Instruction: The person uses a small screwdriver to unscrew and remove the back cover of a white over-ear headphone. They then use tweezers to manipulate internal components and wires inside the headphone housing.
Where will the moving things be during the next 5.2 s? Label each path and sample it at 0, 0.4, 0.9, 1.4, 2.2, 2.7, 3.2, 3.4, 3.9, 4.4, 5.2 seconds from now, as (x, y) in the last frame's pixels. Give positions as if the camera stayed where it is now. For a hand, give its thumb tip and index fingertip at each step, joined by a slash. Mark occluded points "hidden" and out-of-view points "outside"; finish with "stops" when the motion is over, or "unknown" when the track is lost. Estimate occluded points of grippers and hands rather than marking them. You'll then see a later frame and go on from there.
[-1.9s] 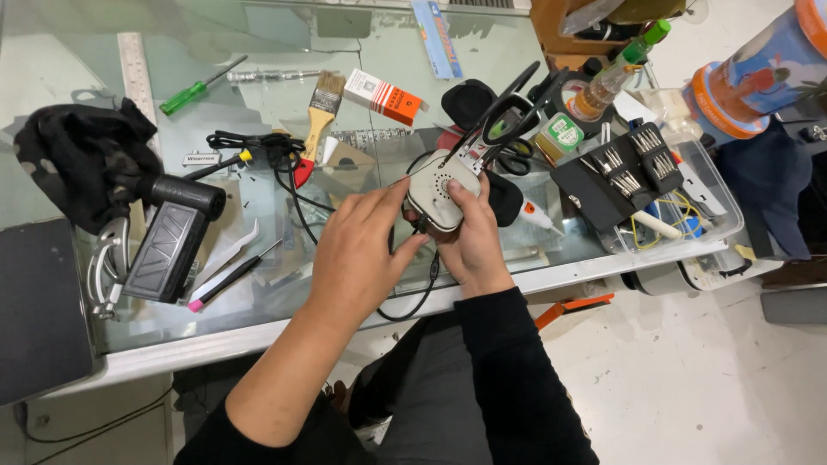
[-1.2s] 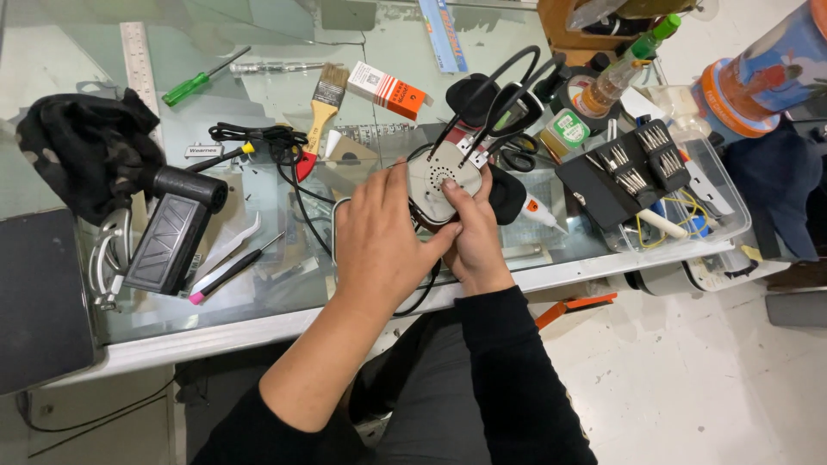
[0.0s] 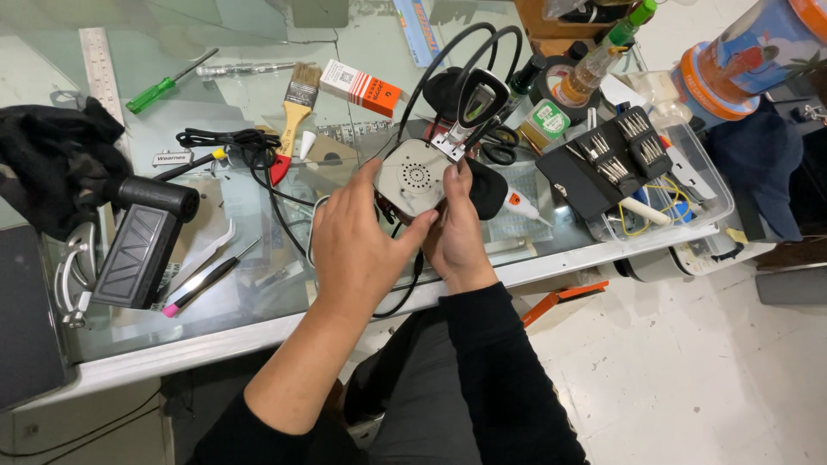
white over-ear headphones with black headband: (448, 145) (453, 144) (456, 146) (447, 150) (447, 155) (446, 152) (413, 110) (412, 108) (430, 112) (435, 112) (444, 117)
grey perforated ear cup cover: (416, 176) (419, 178) (421, 179) (422, 181) (427, 187) (419, 184) (399, 150) (398, 150) (409, 159) (412, 161) (417, 157)
left hand: (431, 218)/(375, 162) (429, 226)/(379, 166) (422, 228)/(382, 168) (422, 227)/(379, 170) (404, 194)/(381, 226) (394, 194)/(377, 233) (381, 170)/(378, 215) (378, 168)/(377, 213) (387, 173)/(379, 221) (391, 178)/(381, 221) (388, 177)/(377, 210)
right hand: (452, 167)/(456, 148) (459, 166)/(454, 148) (422, 181)/(455, 155) (429, 177)/(446, 159) (437, 181)/(437, 155) (422, 184)/(450, 147) (431, 174)/(421, 198) (417, 172)/(413, 210) (425, 174)/(425, 214) (412, 153)/(407, 138) (409, 140)/(412, 139)

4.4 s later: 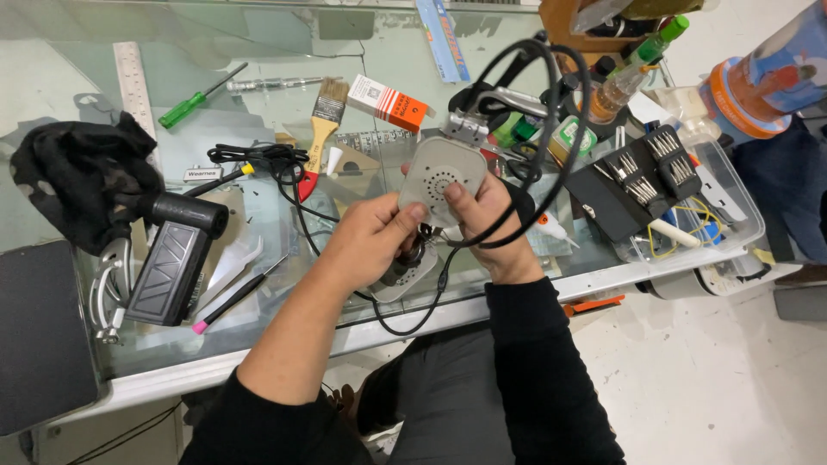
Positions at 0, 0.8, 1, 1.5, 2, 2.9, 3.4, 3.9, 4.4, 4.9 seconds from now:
white over-ear headphones with black headband: (468, 136) (477, 142) (468, 143) (467, 154) (467, 149) (432, 149) (458, 138) (474, 132) (469, 139) (455, 143)
small black screwdriver with pink cap: (238, 297) (238, 297) (238, 297) (238, 297) (238, 297) (238, 297) (238, 297) (238, 297) (254, 287) (345, 219)
left hand: (421, 201)/(409, 242) (419, 201)/(406, 233) (351, 164)/(351, 177) (237, 189)/(239, 201) (407, 183)/(412, 178) (401, 169)/(403, 167) (400, 171)/(393, 163) (284, 184)/(282, 181) (259, 310)/(238, 296) (348, 232)/(342, 216)
right hand: (442, 177)/(437, 160) (440, 164)/(443, 162) (434, 160)/(436, 161) (418, 175)/(430, 163) (424, 176)/(431, 167) (414, 187)/(434, 160) (426, 172)/(440, 165) (446, 161)/(448, 167) (437, 161)/(443, 168) (431, 172)/(442, 161)

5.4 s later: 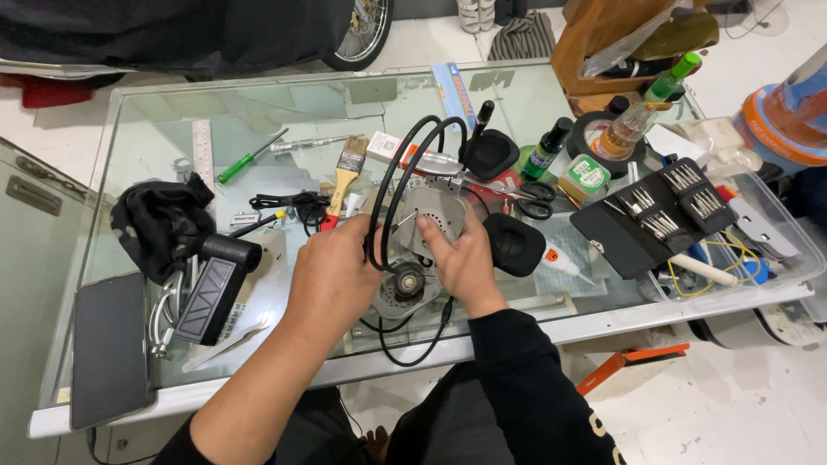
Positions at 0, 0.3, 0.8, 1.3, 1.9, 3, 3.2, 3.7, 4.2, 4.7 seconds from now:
white over-ear headphones with black headband: (433, 181) (427, 185) (415, 212) (410, 211) (400, 215) (403, 213) (408, 208) (461, 179) (461, 178) (459, 186)
grey perforated ear cup cover: (428, 222) (425, 222) (428, 230) (426, 230) (422, 231) (424, 230) (424, 229) (446, 216) (444, 215) (425, 210)
small black screwdriver with pink cap: (385, 231) (390, 230) (375, 239) hidden hidden (377, 235) (379, 236) (382, 209) (387, 213) (361, 203)
left hand: (382, 231)/(376, 240) (381, 227)/(377, 248) (382, 235)/(378, 255) (380, 234)/(376, 247) (374, 221)/(365, 253) (377, 232)/(366, 248) (381, 232)/(371, 240) (395, 218)/(395, 212) (415, 215)/(410, 202) (400, 209)/(397, 208)
right hand: (416, 218)/(436, 202) (417, 220)/(435, 200) (414, 230)/(429, 213) (408, 231)/(425, 214) (402, 230)/(425, 222) (409, 230)/(424, 212) (409, 228)/(423, 212) (430, 208)/(444, 197) (439, 211)/(448, 187) (504, 194)/(455, 174)

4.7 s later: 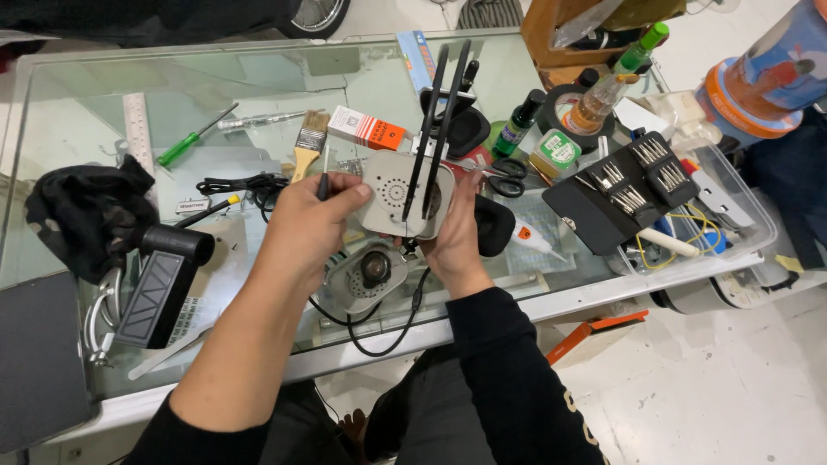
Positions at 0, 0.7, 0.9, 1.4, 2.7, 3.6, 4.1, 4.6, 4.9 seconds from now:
grey perforated ear cup cover: (394, 192) (366, 189) (378, 191) (377, 182) (411, 181) (394, 145) (415, 191) (415, 200) (410, 199)
small black screwdriver with pink cap: (323, 186) (299, 164) (320, 150) (308, 156) (359, 149) (336, 118) (370, 151) (377, 157) (362, 169)
left hand: (367, 192)/(363, 191) (340, 167)/(342, 167) (359, 162)/(359, 161) (349, 164)/(352, 159) (385, 154)/(384, 153) (372, 122)/(373, 130) (395, 157)/(397, 150) (400, 170)/(403, 149) (399, 195)/(387, 167)
right hand: (477, 173)/(425, 152) (486, 157)/(400, 171) (487, 157)/(396, 173) (486, 157)/(395, 177) (485, 163)/(403, 182) (477, 165)/(400, 171) (480, 163)/(406, 177) (456, 164)/(399, 182) (451, 161)/(398, 181)

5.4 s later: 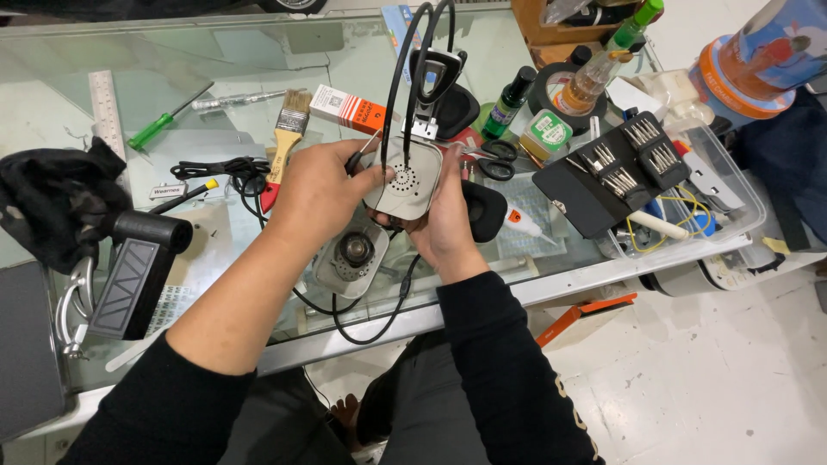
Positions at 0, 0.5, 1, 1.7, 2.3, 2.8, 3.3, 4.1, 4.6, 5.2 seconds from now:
small black screwdriver with pink cap: (354, 161) (344, 151) (351, 152) (357, 161) (339, 169) (346, 164) (353, 174) (377, 199) (374, 198) (321, 171)
left hand: (385, 172)/(376, 151) (380, 150)/(374, 153) (378, 145)/(376, 154) (379, 150)/(365, 170) (371, 161)/(364, 179) (371, 153)/(365, 174) (380, 161)/(357, 181) (410, 202)/(371, 147) (406, 203)/(369, 151) (345, 172)/(341, 161)
right hand: (458, 134)/(387, 145) (475, 135)/(400, 140) (477, 135)/(402, 138) (406, 163)/(409, 141) (461, 138)/(388, 137) (458, 142)/(395, 141) (414, 165)/(405, 154) (463, 143)/(417, 125) (429, 153)/(413, 137) (412, 150)/(393, 134)

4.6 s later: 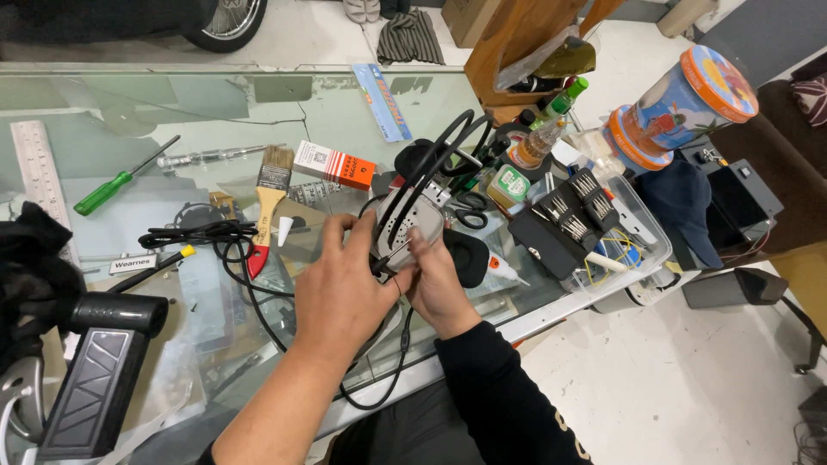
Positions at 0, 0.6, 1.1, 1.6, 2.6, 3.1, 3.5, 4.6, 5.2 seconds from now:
white over-ear headphones with black headband: (426, 196) (434, 196) (430, 193) (427, 199) (418, 202) (399, 220) (408, 222) (423, 214) (413, 213)
grey perforated ear cup cover: (406, 230) (403, 231) (400, 227) (397, 231) (389, 232) (384, 240) (392, 245) (387, 233) (383, 235)
small black screwdriver with pink cap: (380, 265) (324, 240) (352, 293) (398, 289) (385, 290) (371, 296) (382, 295) (367, 275) hidden
left hand: (413, 269)/(371, 217) (351, 241)/(342, 229) (364, 297)/(361, 281) (403, 314)/(395, 301) (392, 294)/(375, 289) (376, 298)/(376, 312) (377, 284)/(396, 308) (363, 306)/(370, 307) (378, 308)/(371, 310)
right hand: (429, 219)/(405, 199) (416, 218)/(393, 200) (412, 221)/(394, 203) (409, 224)/(389, 207) (401, 233)/(415, 202) (398, 238)/(421, 195) (407, 236)/(434, 199) (401, 239)/(433, 213) (393, 231)/(423, 204)

